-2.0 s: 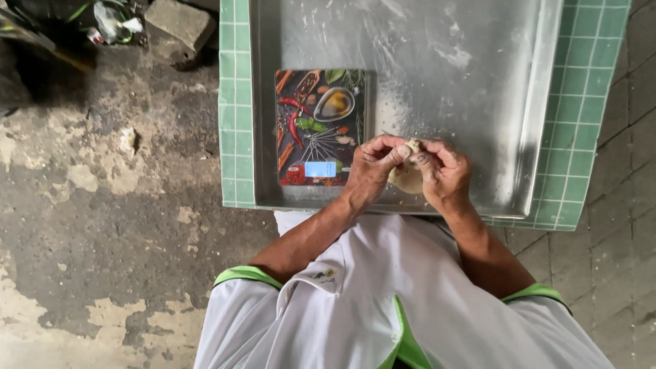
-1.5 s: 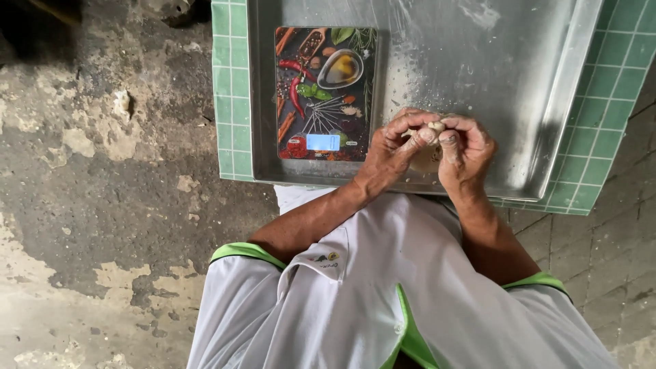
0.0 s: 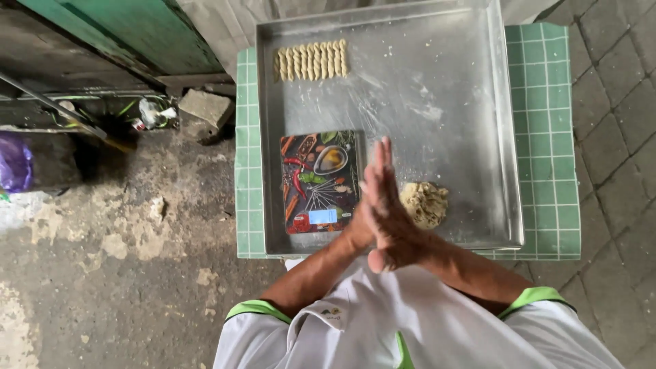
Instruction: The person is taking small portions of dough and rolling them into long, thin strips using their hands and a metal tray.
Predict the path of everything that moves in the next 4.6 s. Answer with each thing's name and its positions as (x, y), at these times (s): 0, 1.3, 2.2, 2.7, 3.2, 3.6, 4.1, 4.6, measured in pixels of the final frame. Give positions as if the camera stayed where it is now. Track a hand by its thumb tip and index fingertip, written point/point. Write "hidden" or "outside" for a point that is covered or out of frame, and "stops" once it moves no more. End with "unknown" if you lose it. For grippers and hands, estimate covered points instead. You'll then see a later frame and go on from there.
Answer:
left hand: (362, 194)/(390, 148) (335, 191)/(363, 127) (339, 182)/(349, 113) (326, 184)/(353, 123) (309, 185)/(337, 118) (300, 182)/(312, 112) (262, 121)/(247, 103) (264, 127)/(247, 114)
right hand: (379, 268)/(378, 170) (385, 210)/(421, 117) (368, 261)/(366, 147) (358, 211)/(391, 123) (360, 235)/(361, 157) (356, 224)/(353, 161) (449, 154)/(427, 133) (404, 74)/(412, 40)

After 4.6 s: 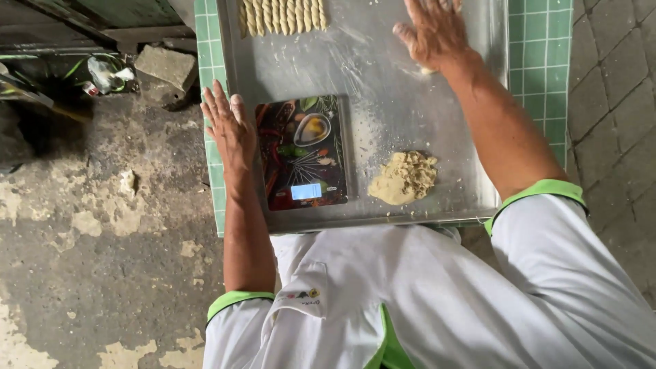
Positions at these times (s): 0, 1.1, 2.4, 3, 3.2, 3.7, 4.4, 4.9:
small piece of dough: (428, 70) hidden hidden (435, 110) (437, 111) (442, 109) (441, 106) (434, 110)
left hand: (236, 99)/(214, 82) (239, 100)/(223, 85) (239, 100)/(223, 83) (236, 103)/(222, 84) (236, 103)/(223, 84) (225, 107)/(219, 90) (228, 108)/(224, 93) (219, 110)/(222, 91)
right hand: (394, 32)/outside (401, 116)/(411, 79) unknown

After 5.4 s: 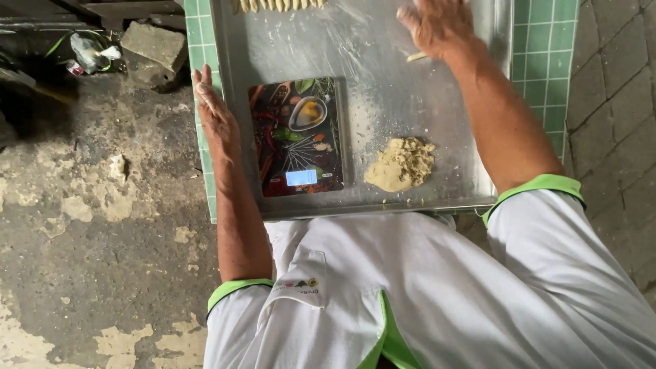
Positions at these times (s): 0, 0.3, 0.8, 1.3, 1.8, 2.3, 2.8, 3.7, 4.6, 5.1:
small piece of dough: (420, 55) (430, 84) (430, 76) (383, 122) (378, 123) (377, 128) (368, 138) (368, 139) (373, 130) (375, 121)
left hand: (203, 90)/(205, 66) (199, 91)/(198, 62) (354, 132)/(359, 109) (374, 129)/(369, 113) (371, 133)/(367, 120) (367, 127)/(370, 128) (367, 151)/(361, 130) (370, 147)/(364, 133) (372, 138)/(365, 129) (374, 131)/(371, 114)
right hand: (398, 6)/outside (436, 59)/(446, 24) (431, 76)/(427, 52) (391, 114)/(386, 102) (380, 125)/(376, 114) (380, 138)/(380, 126) (376, 136)/(374, 130) (378, 137)/(378, 129) (387, 130)/(386, 122) (388, 125)/(386, 111)

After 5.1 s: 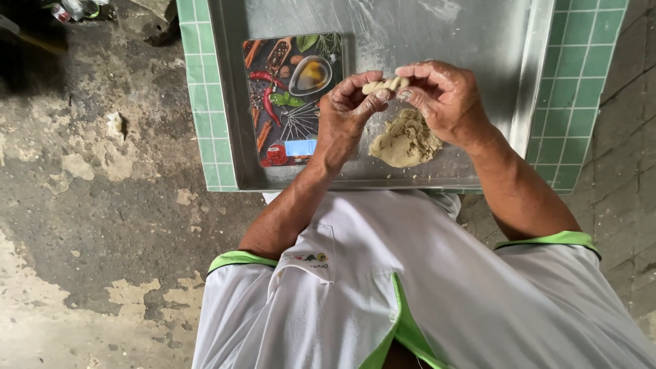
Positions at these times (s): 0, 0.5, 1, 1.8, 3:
small piece of dough: (386, 85) (397, 81) (396, 80) (400, 128) (391, 157)
left hand: (385, 97)/(382, 77) (375, 99)/(382, 78) (373, 99)/(378, 81) (366, 146)/(387, 124) (384, 175)/(374, 146)
right hand: (401, 91)/(401, 74) (415, 82)/(412, 66) (418, 77)/(413, 59) (422, 121)/(419, 102) (404, 153)/(404, 137)

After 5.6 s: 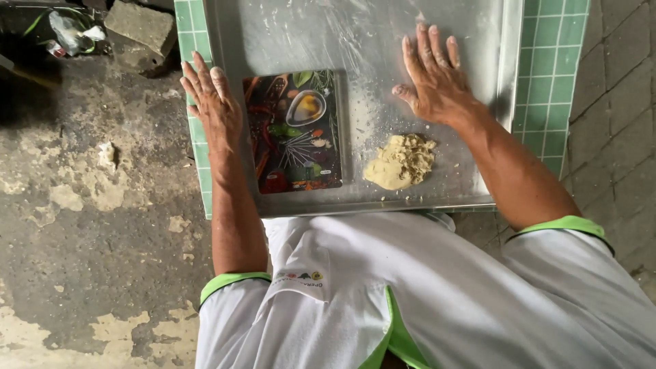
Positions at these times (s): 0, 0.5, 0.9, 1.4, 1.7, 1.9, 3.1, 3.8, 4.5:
small piece of dough: hidden hidden hidden (425, 42) (436, 78) (433, 60) (440, 53) (436, 74) (433, 90)
left hand: (214, 73)/(194, 54) (216, 71)/(202, 53) (217, 73)/(203, 55) (222, 75)/(206, 58) stops

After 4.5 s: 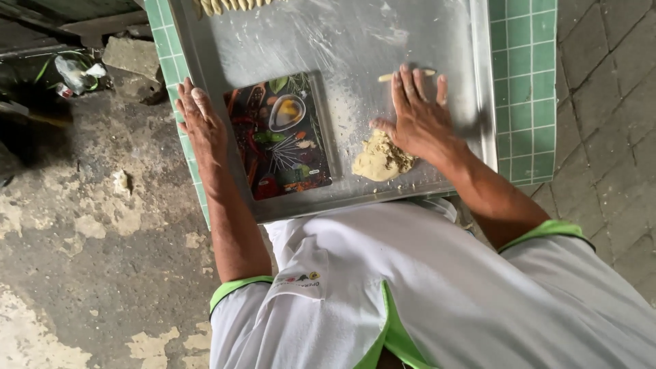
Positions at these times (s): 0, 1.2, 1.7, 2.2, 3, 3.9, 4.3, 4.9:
small piece of dough: (406, 75) (393, 57) (376, 99) (354, 114) (359, 114) (348, 126) stops
left hand: (198, 96)/(187, 79) (280, 110)/(284, 94) (353, 110)/(358, 104) (339, 117)/(348, 110) (347, 121)/(349, 113) (343, 135)/(345, 121) (347, 141)/(339, 121) (348, 132)/(342, 123)
right hand: (373, 115)/(396, 69) (397, 57)/(394, 47) (380, 94)/(372, 83) (355, 113)/(351, 102) (370, 116)/(369, 106) (363, 130)/(364, 122) (362, 126)/(363, 115) (367, 123)/(368, 114)

